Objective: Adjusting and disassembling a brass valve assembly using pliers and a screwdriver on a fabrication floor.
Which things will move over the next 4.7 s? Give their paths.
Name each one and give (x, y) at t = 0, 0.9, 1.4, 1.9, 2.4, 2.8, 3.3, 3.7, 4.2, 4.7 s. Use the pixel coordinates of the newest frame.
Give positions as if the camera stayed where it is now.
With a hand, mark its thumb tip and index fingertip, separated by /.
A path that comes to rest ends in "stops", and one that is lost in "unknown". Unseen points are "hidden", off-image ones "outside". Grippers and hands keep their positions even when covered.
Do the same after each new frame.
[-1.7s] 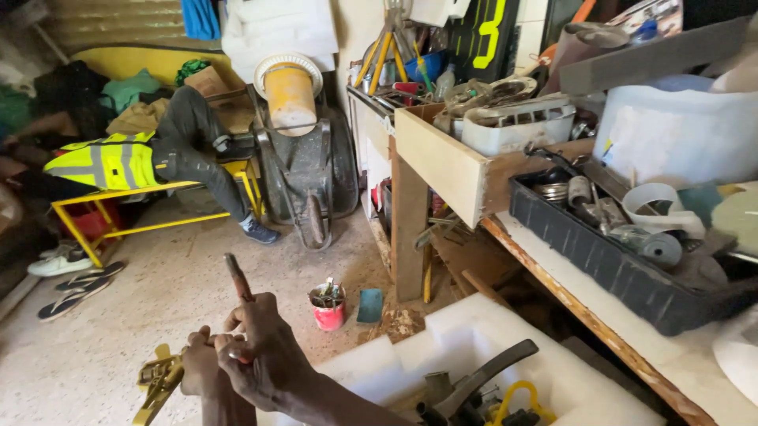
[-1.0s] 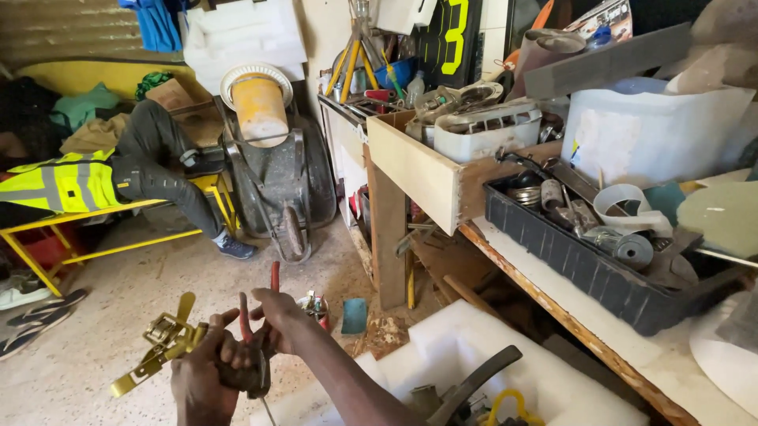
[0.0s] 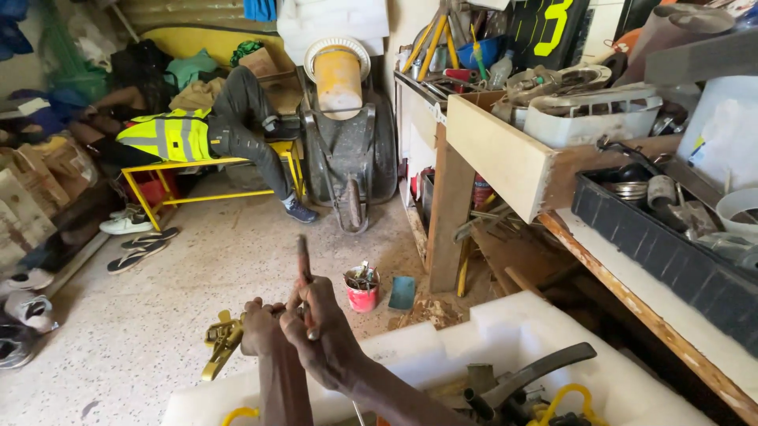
brass sprinkler valve assembly: (237, 331) (264, 292) (238, 311) (256, 306) (267, 292) (259, 296) (240, 319) (251, 313) (252, 318) (306, 276)
red-handled pliers: (307, 293) (331, 264) (321, 264) (342, 274) (354, 278) (354, 272) (333, 283) (343, 277) (325, 286) (347, 289)
left hand: (273, 339)/(252, 314) (284, 271)/(290, 265) (255, 284)/(263, 276) (265, 283)/(277, 277) (289, 266)/(301, 264) (273, 276)/(285, 272) (251, 298)/(254, 297) (265, 292)/(268, 294) (270, 296)/(275, 292) (329, 263)/(342, 264)
right hand: (286, 315)/(292, 315) (321, 232)/(323, 250) (297, 263)/(307, 276) (325, 261)/(322, 270) (352, 248)/(351, 260) (352, 248)/(349, 259) (308, 297)/(312, 299) (322, 284)/(318, 284) (316, 296)/(314, 302) (350, 254)/(345, 271)

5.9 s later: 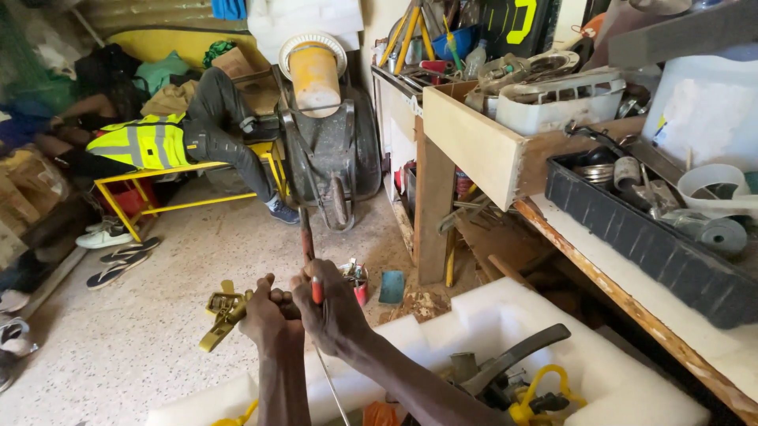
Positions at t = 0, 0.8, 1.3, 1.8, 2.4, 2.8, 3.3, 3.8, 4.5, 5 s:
brass sprinkler valve assembly: (243, 306) (252, 295) (237, 317) (279, 278) (226, 317) (235, 316) (292, 279) (246, 298) (273, 290) (240, 303)
red-handled pliers: (311, 270) (350, 274) (323, 289) (337, 271) (335, 267) (316, 278) (347, 295) (345, 271) (356, 303) (335, 330)
left hand: (265, 283)/(268, 279) (270, 276)/(280, 270) (261, 292)/(260, 292) (304, 259)/(322, 254) (239, 294)/(246, 289) (256, 290)/(260, 284) (312, 262)/(332, 262) (255, 272)/(275, 265) (288, 264)/(308, 261) (226, 280)/(258, 270)
right hand: (300, 285)/(304, 293) (347, 249)/(346, 268) (303, 292)/(310, 302) (328, 237)/(324, 264) (301, 260)/(312, 294) (301, 275)/(303, 294) (348, 259)/(346, 281) (340, 247)/(337, 269) (359, 272)/(359, 284) (333, 356)/(349, 354)

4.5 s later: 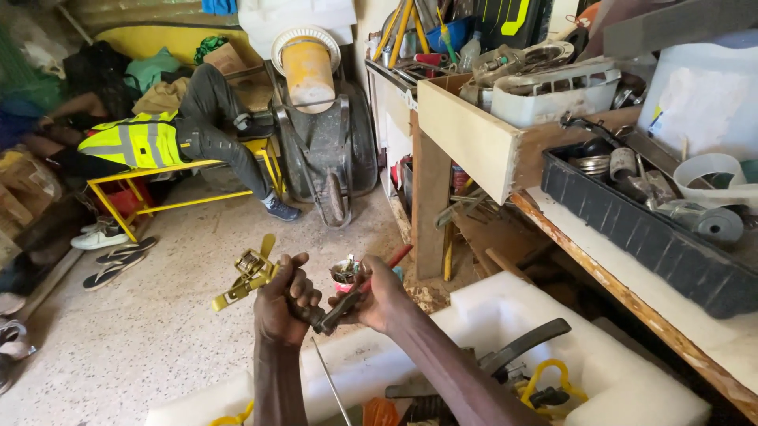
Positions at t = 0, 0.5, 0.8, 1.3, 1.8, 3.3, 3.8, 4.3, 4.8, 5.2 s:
brass sprinkler valve assembly: (272, 284) (239, 297) (245, 291) (247, 292) (250, 292) (290, 260) (270, 271) (274, 271) (276, 266) (278, 266)
red-handled pliers: (355, 295) (335, 321) (347, 375) (357, 394) stops
left hand: (286, 258)/(306, 255) (225, 275)/(256, 264) (227, 269)/(262, 257) (222, 276)/(263, 258) (231, 272)/(267, 262) (286, 251)/(301, 248) (256, 264)/(273, 258) (258, 260)/(276, 253) (262, 258)/(281, 251) (269, 259)/(280, 253)
right hand: (358, 265)/(358, 276) (334, 348)/(349, 346) (350, 407)/(360, 387) (300, 306)/(304, 300) (293, 311)/(305, 315) (314, 300)/(311, 304) (309, 295)/(297, 328) (314, 300)/(301, 326) (313, 300)/(302, 327) (308, 303)/(309, 321)

